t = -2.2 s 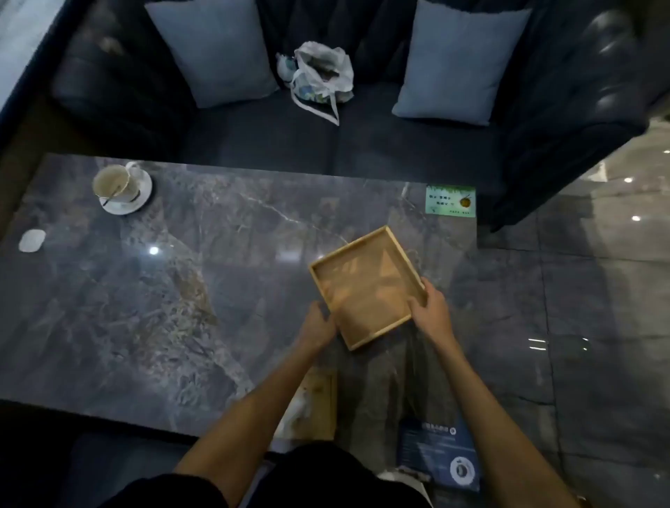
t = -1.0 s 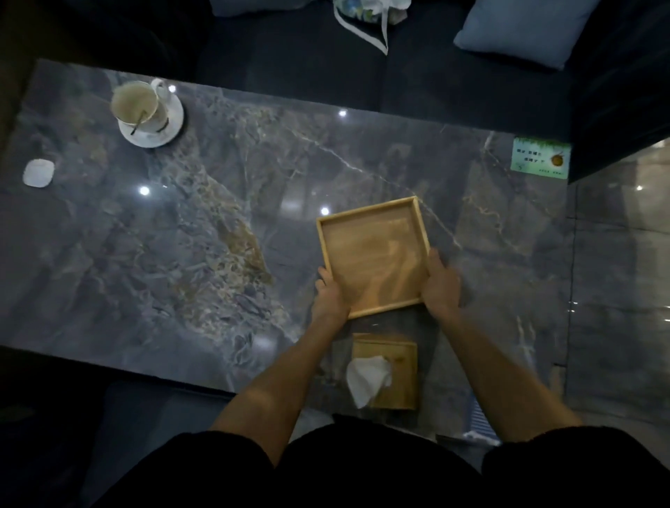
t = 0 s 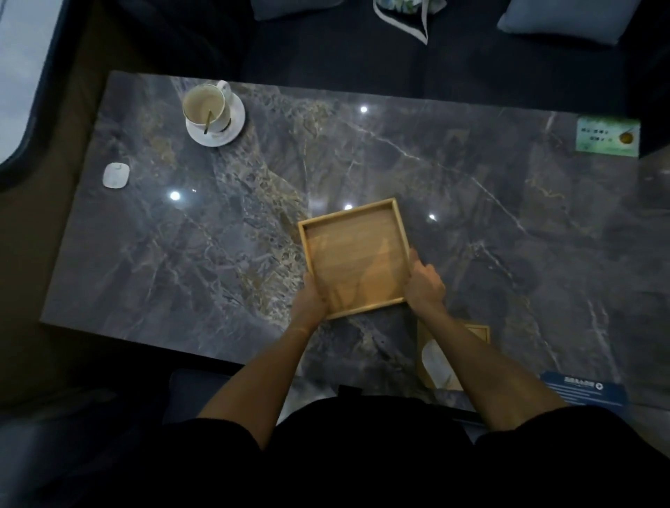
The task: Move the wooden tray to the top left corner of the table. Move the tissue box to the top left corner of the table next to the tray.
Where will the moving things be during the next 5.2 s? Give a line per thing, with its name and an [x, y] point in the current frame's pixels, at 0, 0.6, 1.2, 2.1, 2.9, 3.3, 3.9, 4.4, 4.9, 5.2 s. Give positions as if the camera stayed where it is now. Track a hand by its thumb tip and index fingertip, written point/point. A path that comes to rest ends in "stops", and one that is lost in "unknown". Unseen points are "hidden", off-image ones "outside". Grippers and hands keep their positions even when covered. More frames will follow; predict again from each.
square wooden tray: [355, 259] [279, 259] [157, 278] [105, 235] [96, 233] [101, 231] [84, 230] stops
left hand: [329, 299]/[310, 279] [246, 294]/[232, 278] [134, 325]/[121, 318] [100, 275]/[74, 283] [49, 262]/[55, 270] [61, 261]/[58, 268] [99, 268]/[102, 269] [191, 259]/[193, 249] [376, 321]/[371, 306] [409, 349]/[406, 334]
right hand: [413, 273]/[415, 250] [325, 263]/[328, 242] [191, 258]/[191, 238] [118, 193]/[107, 180] [106, 221]/[126, 222] [128, 224]/[139, 231] [124, 248]/[134, 252] [221, 261]/[228, 245] [445, 305]/[447, 292] [481, 328]/[476, 309]

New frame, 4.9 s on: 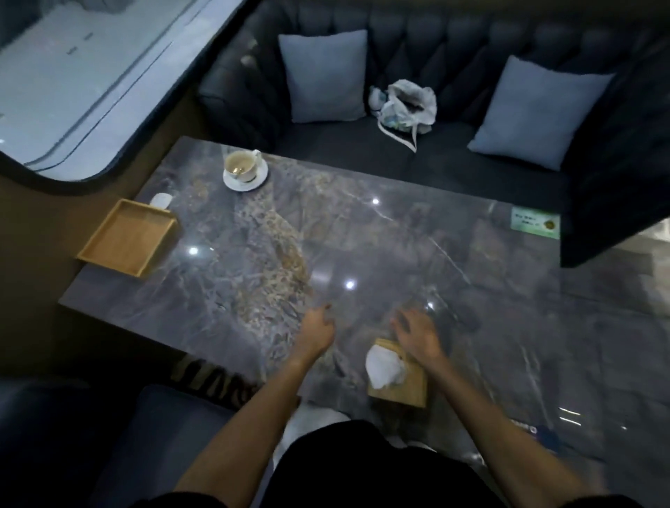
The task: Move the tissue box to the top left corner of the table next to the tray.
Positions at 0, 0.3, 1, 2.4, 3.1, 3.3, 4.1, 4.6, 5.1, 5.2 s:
wooden tissue box: [398, 373] [398, 373] [417, 364] [315, 330] [274, 317] [236, 314] [122, 313] [87, 294] [69, 279] [70, 279]
left hand: [331, 321]/[331, 313] [355, 349]/[356, 341] [402, 364]/[381, 351] [295, 342]/[294, 332] [257, 339]/[259, 324] [220, 335]/[224, 322] [109, 333]/[105, 324] [77, 311]/[72, 308] [57, 295]/[51, 293] [62, 296]/[57, 294]
right hand: [392, 321]/[397, 317] [418, 343]/[418, 331] [444, 375]/[444, 337] [324, 335]/[338, 310] [271, 311]/[295, 294] [231, 308]/[254, 288] [132, 302]/[131, 282] [95, 277]/[96, 264] [73, 265]/[80, 250] [64, 263]/[82, 248]

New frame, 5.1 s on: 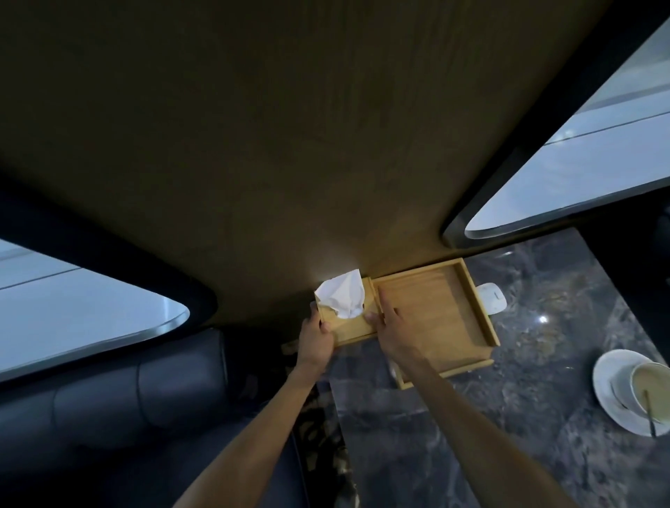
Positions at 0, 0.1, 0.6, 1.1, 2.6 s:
left hand: [325, 323]/[320, 301] [326, 323]/[321, 303] [338, 329]/[332, 311] [328, 319]/[326, 313] [344, 359]/[351, 316]
right hand: [367, 309]/[381, 287] [365, 306]/[384, 286] [455, 347]/[475, 362] [470, 353]/[464, 350] [433, 391]/[452, 353]

